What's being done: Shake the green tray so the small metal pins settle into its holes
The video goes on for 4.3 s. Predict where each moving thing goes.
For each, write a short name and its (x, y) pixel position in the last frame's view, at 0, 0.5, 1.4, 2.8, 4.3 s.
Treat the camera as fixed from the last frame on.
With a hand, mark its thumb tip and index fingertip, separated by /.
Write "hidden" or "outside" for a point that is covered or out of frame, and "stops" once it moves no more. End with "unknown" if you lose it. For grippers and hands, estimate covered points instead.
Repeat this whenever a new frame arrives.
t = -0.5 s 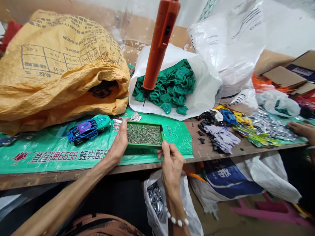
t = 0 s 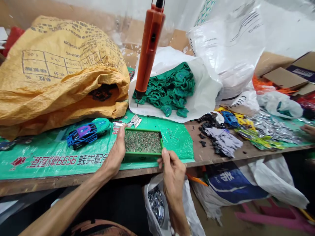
green tray of small metal pins: (143, 143) (147, 148) (143, 141) (142, 141) (147, 136)

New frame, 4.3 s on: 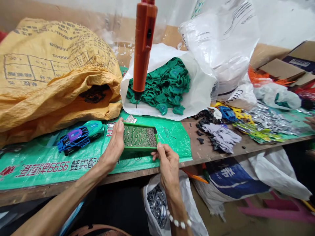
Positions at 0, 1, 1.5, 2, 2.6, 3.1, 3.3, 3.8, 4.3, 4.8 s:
green tray of small metal pins: (140, 138) (147, 143) (150, 148) (160, 141) (162, 140) (158, 143) stops
left hand: (120, 123)/(123, 119) (130, 129)/(131, 123) unknown
right hand: (159, 145)/(157, 156) (167, 147)/(166, 158) (177, 149)/(173, 159) (183, 142)/(180, 152) (181, 143)/(177, 150) (170, 160)/(180, 132) (171, 159)/(176, 126) (171, 160)/(175, 123) (169, 160)/(176, 125) (172, 163)/(179, 128)

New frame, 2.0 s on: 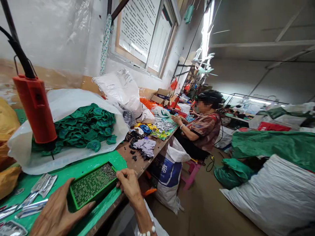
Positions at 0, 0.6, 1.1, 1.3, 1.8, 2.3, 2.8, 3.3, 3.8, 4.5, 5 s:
green tray of small metal pins: (94, 185) (97, 181) (92, 188) (92, 188) (88, 191) (88, 192) (85, 192) (89, 198) (88, 203) (91, 194) (85, 191)
right hand: (117, 171)/(117, 182) (116, 173)/(116, 181) (108, 199)/(113, 161) (110, 196)/(108, 158) (107, 198)/(103, 158) (104, 201)/(104, 159) (105, 202)/(107, 160) (107, 204)/(109, 162) (107, 213)/(106, 165) (108, 210)/(108, 165) (106, 209)/(105, 167)

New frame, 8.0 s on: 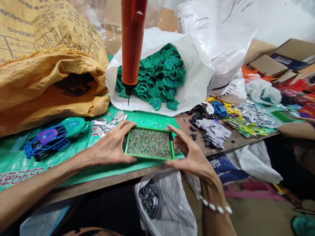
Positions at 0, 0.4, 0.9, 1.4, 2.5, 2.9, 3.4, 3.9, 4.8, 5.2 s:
green tray of small metal pins: (149, 144) (147, 149) (148, 144) (148, 140) (146, 146) (147, 140) (143, 145) (144, 143) (144, 138) (146, 144)
left hand: (134, 158)/(138, 127) (134, 157)/(138, 126) (134, 155)/(139, 124) (136, 154)/(138, 119) (137, 157)/(137, 122) (135, 156)/(136, 123) (131, 159)/(135, 126) (132, 156)/(135, 124) stops

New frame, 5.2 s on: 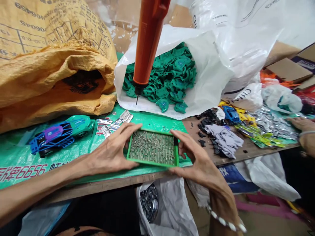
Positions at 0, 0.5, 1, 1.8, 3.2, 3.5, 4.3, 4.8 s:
green tray of small metal pins: (153, 148) (151, 140) (150, 142) (150, 148) (148, 144) (149, 149) (151, 140) (150, 143)
right hand: (167, 164)/(169, 130) (165, 161)/(167, 128) (165, 164)/(166, 130) (167, 161)/(168, 127) (166, 162)/(164, 129) (166, 160)/(165, 127) stops

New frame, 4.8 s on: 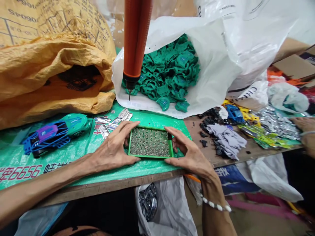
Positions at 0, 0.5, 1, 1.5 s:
left hand: (138, 155)/(142, 122) (138, 163)/(139, 127) (136, 157)/(140, 123) (136, 159)/(139, 124)
right hand: (165, 159)/(165, 129) (166, 167)/(165, 130) (165, 162)/(168, 128) (165, 162)/(166, 127)

